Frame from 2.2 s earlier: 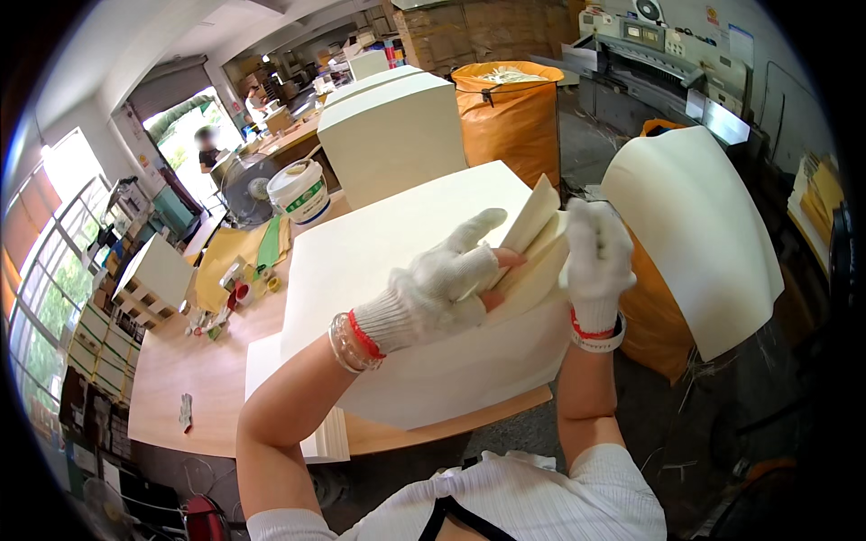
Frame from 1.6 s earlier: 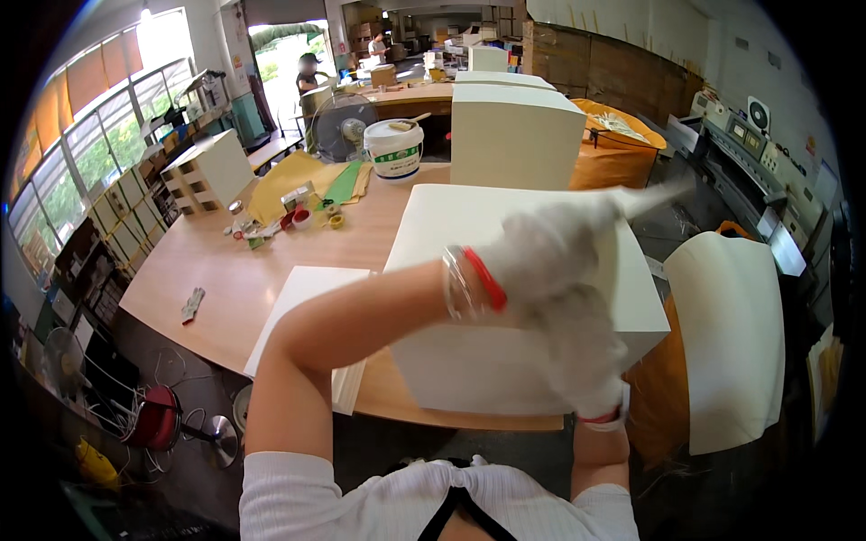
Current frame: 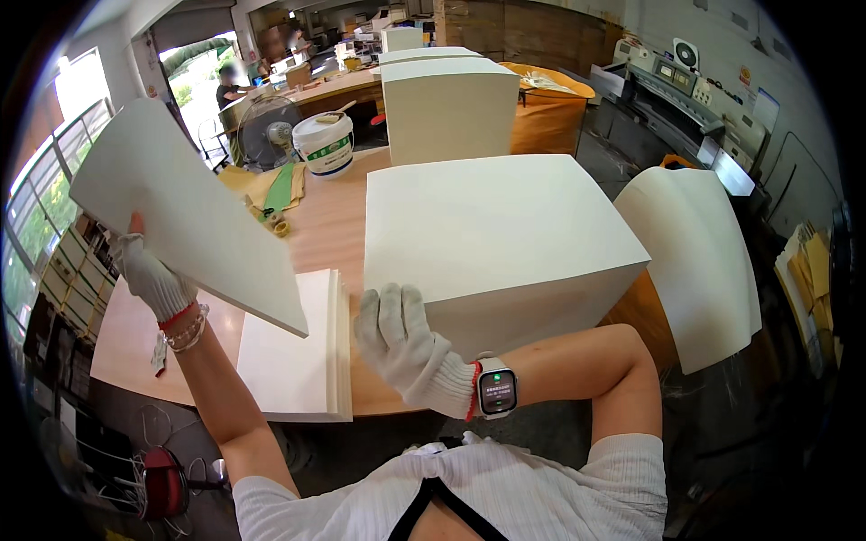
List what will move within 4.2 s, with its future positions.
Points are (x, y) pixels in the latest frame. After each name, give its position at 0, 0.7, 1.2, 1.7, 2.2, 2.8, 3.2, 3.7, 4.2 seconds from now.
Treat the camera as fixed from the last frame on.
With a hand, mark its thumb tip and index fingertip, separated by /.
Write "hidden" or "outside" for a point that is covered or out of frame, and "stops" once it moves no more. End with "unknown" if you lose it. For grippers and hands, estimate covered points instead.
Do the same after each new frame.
batch of cream paper sheets: (185, 216) (161, 231) (226, 249) (294, 345) (292, 350) (294, 349) (292, 351) (287, 333) (287, 333)
left hand: (138, 215)/(135, 196) (118, 269)/(110, 250) (297, 340)/(261, 329) (263, 362)/(255, 348) (253, 414)/(245, 401) (251, 414)/(252, 405) (248, 413)/(251, 403) (241, 408)/(231, 397) (360, 324)/(354, 297)
right hand: (387, 323)/(372, 302) (395, 335)/(369, 311) (312, 389)/(308, 341) (337, 381)/(341, 365) (351, 417)/(345, 385) (350, 416)/(345, 389) (349, 416)/(346, 389) (368, 419)/(360, 397) (640, 238)/(638, 236)

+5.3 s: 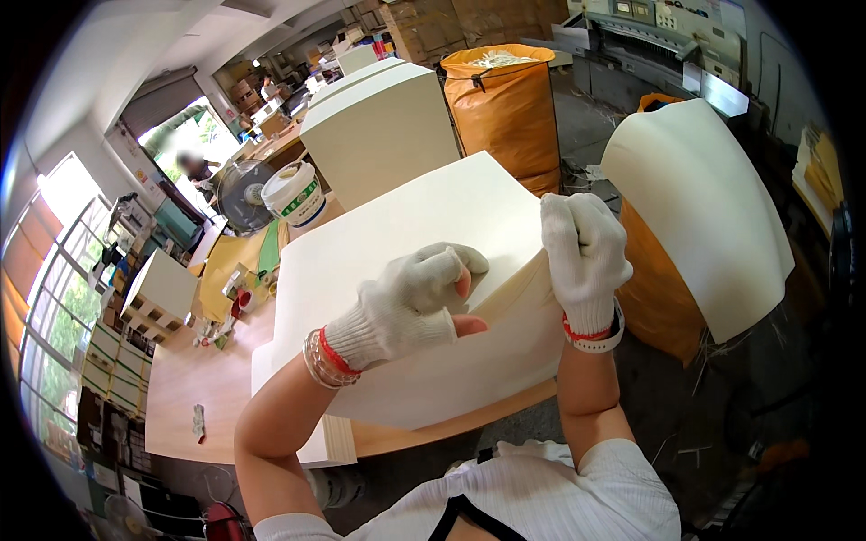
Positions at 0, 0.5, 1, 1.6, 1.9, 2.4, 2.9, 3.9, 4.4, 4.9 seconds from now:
left hand: (468, 317)/(454, 297) (463, 319)/(488, 280) (463, 313)/(485, 289) (461, 319)/(493, 278) (472, 314)/(498, 273) (473, 306)/(501, 272) (475, 307)/(490, 283) (463, 300)/(485, 288) (476, 314)/(484, 279) (490, 306)/(492, 265)
right hand: (549, 213)/(541, 201) (550, 205)/(558, 227) (547, 213)/(548, 217) (546, 213)/(547, 210) (551, 211)/(551, 217) (551, 212)/(552, 218) (548, 216)/(549, 214) (550, 210)/(555, 224) (554, 206)/(560, 224) (514, 298)/(507, 268)

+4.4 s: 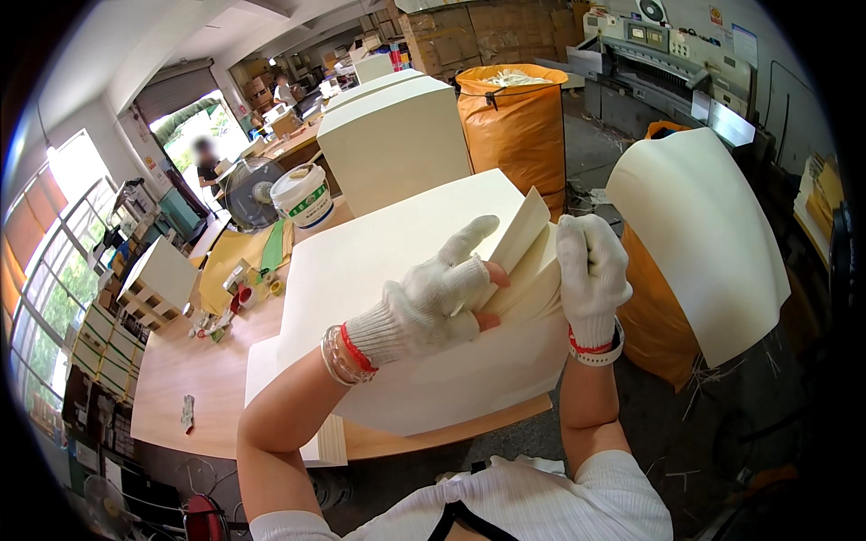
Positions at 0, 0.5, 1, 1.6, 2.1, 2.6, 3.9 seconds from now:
batch of cream paper sheets: (411, 253) (412, 256) (279, 192) (151, 325) (121, 385) (187, 363) (276, 405)
left hand: (481, 321)/(491, 288) (495, 314)/(501, 275) (175, 210)/(157, 167) (113, 332)/(108, 324) (131, 426)/(122, 429) (231, 413)/(205, 401) (263, 462)/(261, 452)
right hand: (562, 223)/(566, 240) (519, 308)/(514, 279) (317, 407)/(302, 384) (288, 443)/(273, 425) (295, 465)/(277, 443) (279, 443)/(275, 406) (336, 461)/(327, 433)

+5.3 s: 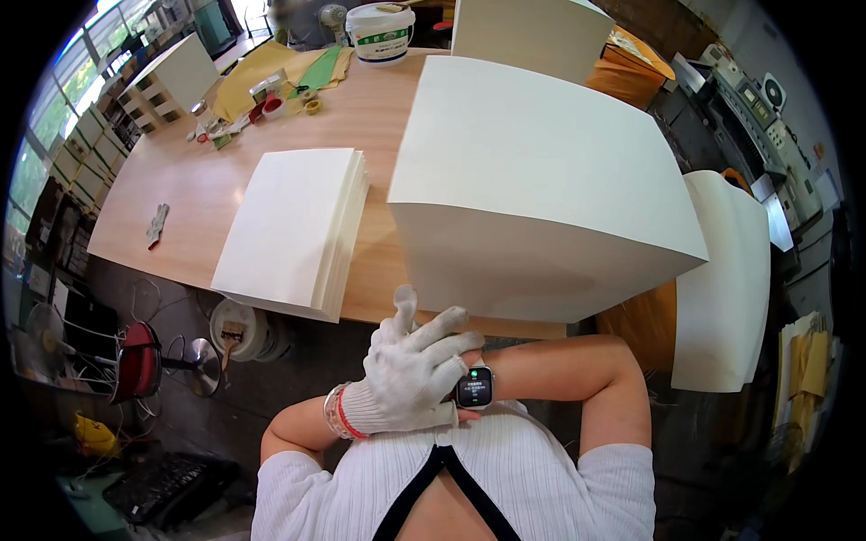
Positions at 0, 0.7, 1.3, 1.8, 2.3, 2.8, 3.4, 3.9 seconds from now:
batch of cream paper sheets: (541, 149) (541, 149) (561, 127) stops
left hand: (471, 420)/(463, 361) (632, 257)/(650, 223) (622, 220)/(628, 212) (622, 240)/(625, 209) (624, 225)/(656, 214) (619, 231)/(655, 217) (619, 230)/(651, 215) (628, 227)/(660, 218)
right hand: (395, 379)/(387, 363) (701, 253)/(704, 242) (691, 187)/(702, 214) (704, 193)/(699, 196) (709, 196)/(705, 201) (707, 194)/(702, 206) (703, 201)/(719, 190) (703, 202)/(713, 192)

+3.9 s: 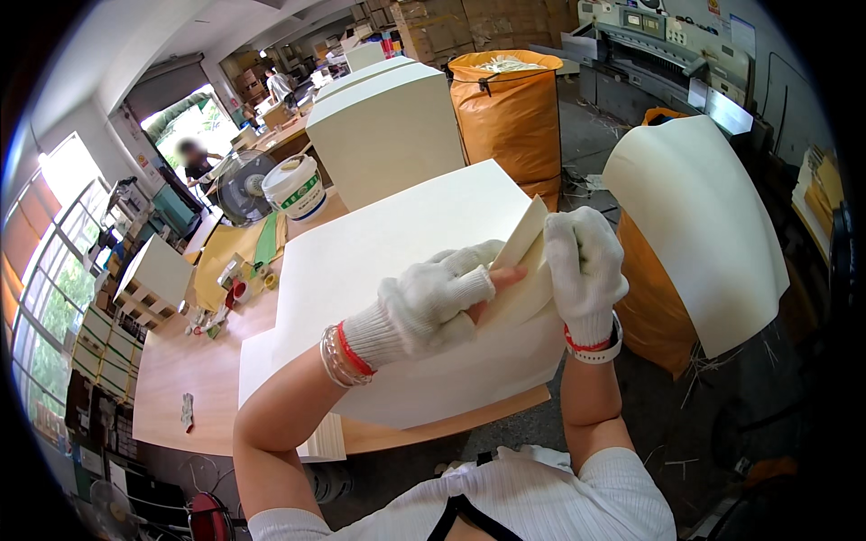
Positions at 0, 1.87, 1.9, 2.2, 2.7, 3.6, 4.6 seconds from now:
batch of cream paper sheets: (403, 248) (404, 246) (404, 246) (404, 246) (405, 246) (448, 222) (205, 230)
left hand: (476, 316)/(505, 287) (481, 317)/(497, 284) (481, 316)/(496, 283) (478, 309)/(501, 295) (483, 322)/(495, 288) (484, 268)/(494, 223) (136, 296)/(116, 284)
right hand: (550, 232)/(552, 215) (554, 223)/(558, 236) (554, 223)/(559, 236) (556, 223)/(558, 230) (560, 223)/(561, 231) (494, 318)/(484, 298) (316, 392)/(300, 377)

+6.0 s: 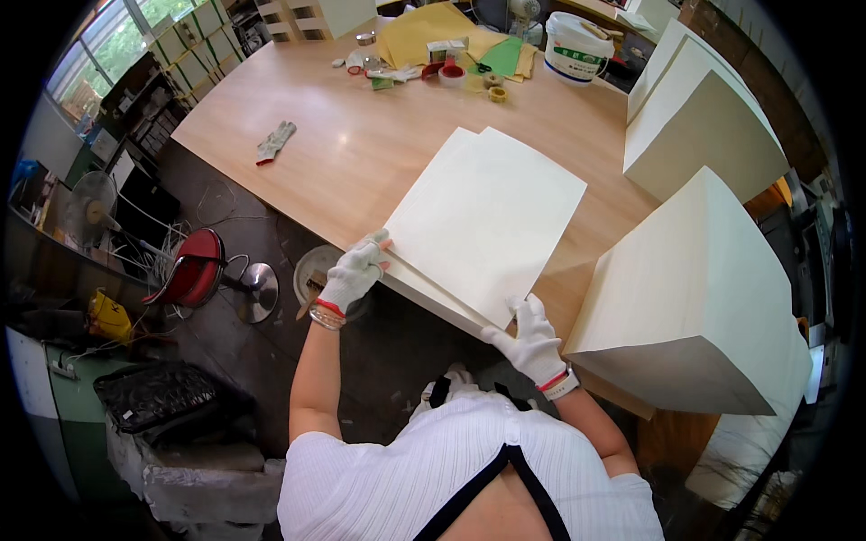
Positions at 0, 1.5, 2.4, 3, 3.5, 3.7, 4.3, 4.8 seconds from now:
batch of cream paper sheets: (490, 223) (714, 287) stops
batch of cream paper sheets: (744, 284) (744, 284) (757, 285) (769, 293) (765, 290) stops
left hand: (380, 265)/(387, 250) (335, 222)/(336, 203) (753, 362)/(758, 361) (752, 387)/(764, 368) (757, 361)/(772, 367) (750, 378)/(770, 370) (750, 374)/(770, 373) (747, 366)/(761, 370)
right hand: (493, 330)/(515, 297) (666, 413)/(667, 399) (791, 366)/(790, 377) (801, 372)/(789, 377) stops

